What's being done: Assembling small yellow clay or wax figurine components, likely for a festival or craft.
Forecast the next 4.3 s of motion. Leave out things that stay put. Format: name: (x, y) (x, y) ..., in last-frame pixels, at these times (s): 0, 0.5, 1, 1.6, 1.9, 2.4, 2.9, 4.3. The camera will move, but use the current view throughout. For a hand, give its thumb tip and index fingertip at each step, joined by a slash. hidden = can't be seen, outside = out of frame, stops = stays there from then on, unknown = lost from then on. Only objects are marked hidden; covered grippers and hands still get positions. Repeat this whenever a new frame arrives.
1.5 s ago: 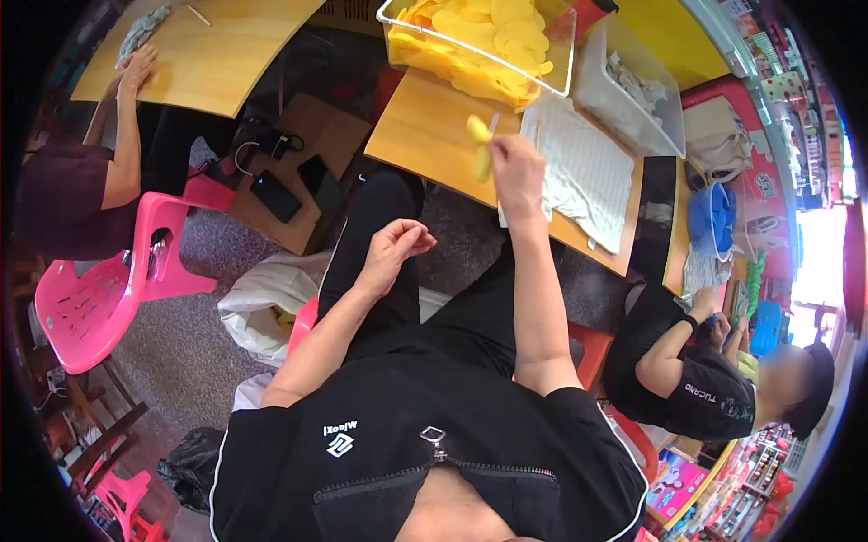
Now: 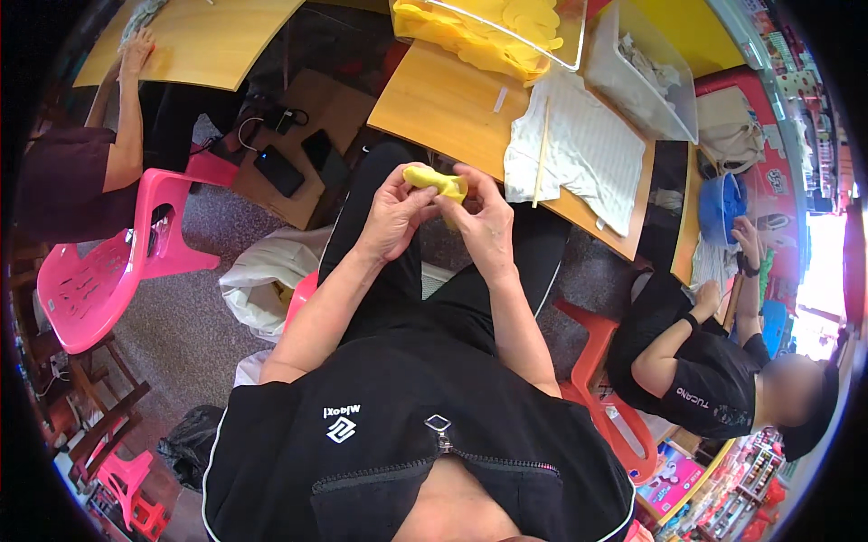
small yellow fabric piece: (437, 180) (482, 109) (490, 110) (427, 150) (453, 156) (463, 140) (442, 178) (443, 181)
left hand: (428, 187)/(429, 169) (392, 192)/(406, 183) (403, 196)/(414, 188) (438, 169)/(437, 149) (419, 176)/(423, 153) (415, 186)/(415, 167) (440, 187)/(438, 163) (433, 173)/(432, 168)
right hand: (446, 193)/(454, 179) (497, 120)/(498, 120) (495, 117)/(496, 123) (454, 158)/(464, 144) (467, 171)/(471, 159) (474, 154)/(489, 152) (456, 185)/(462, 174) (446, 183)/(448, 179)

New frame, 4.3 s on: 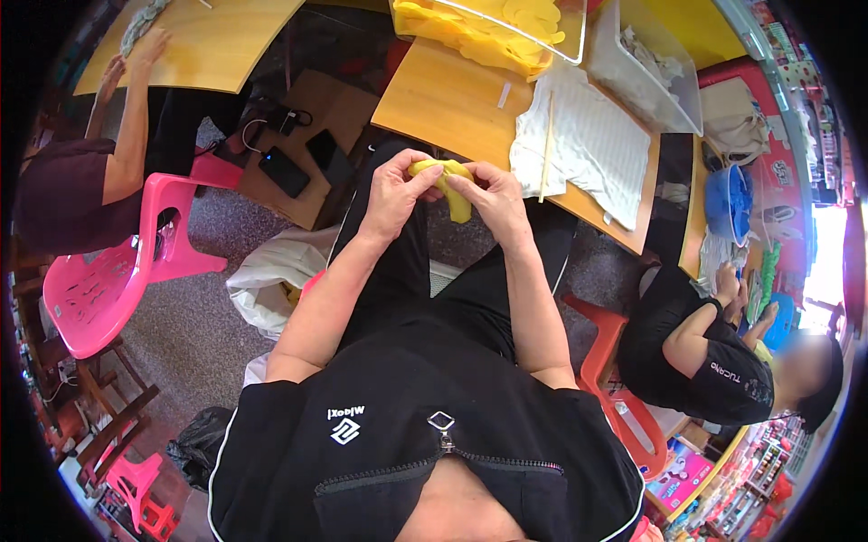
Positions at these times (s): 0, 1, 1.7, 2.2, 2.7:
small yellow fabric piece: (449, 178) (456, 136) (425, 171) (414, 188) (271, 317)
left hand: (438, 169)/(437, 164) (418, 178)/(411, 159) (420, 162)/(428, 162) (405, 180)/(417, 185) (266, 309)/(268, 310)
right hand: (451, 179)/(454, 175) (463, 139)/(469, 134) (446, 187)/(450, 181) (454, 190)/(455, 192) (483, 230)/(479, 233)

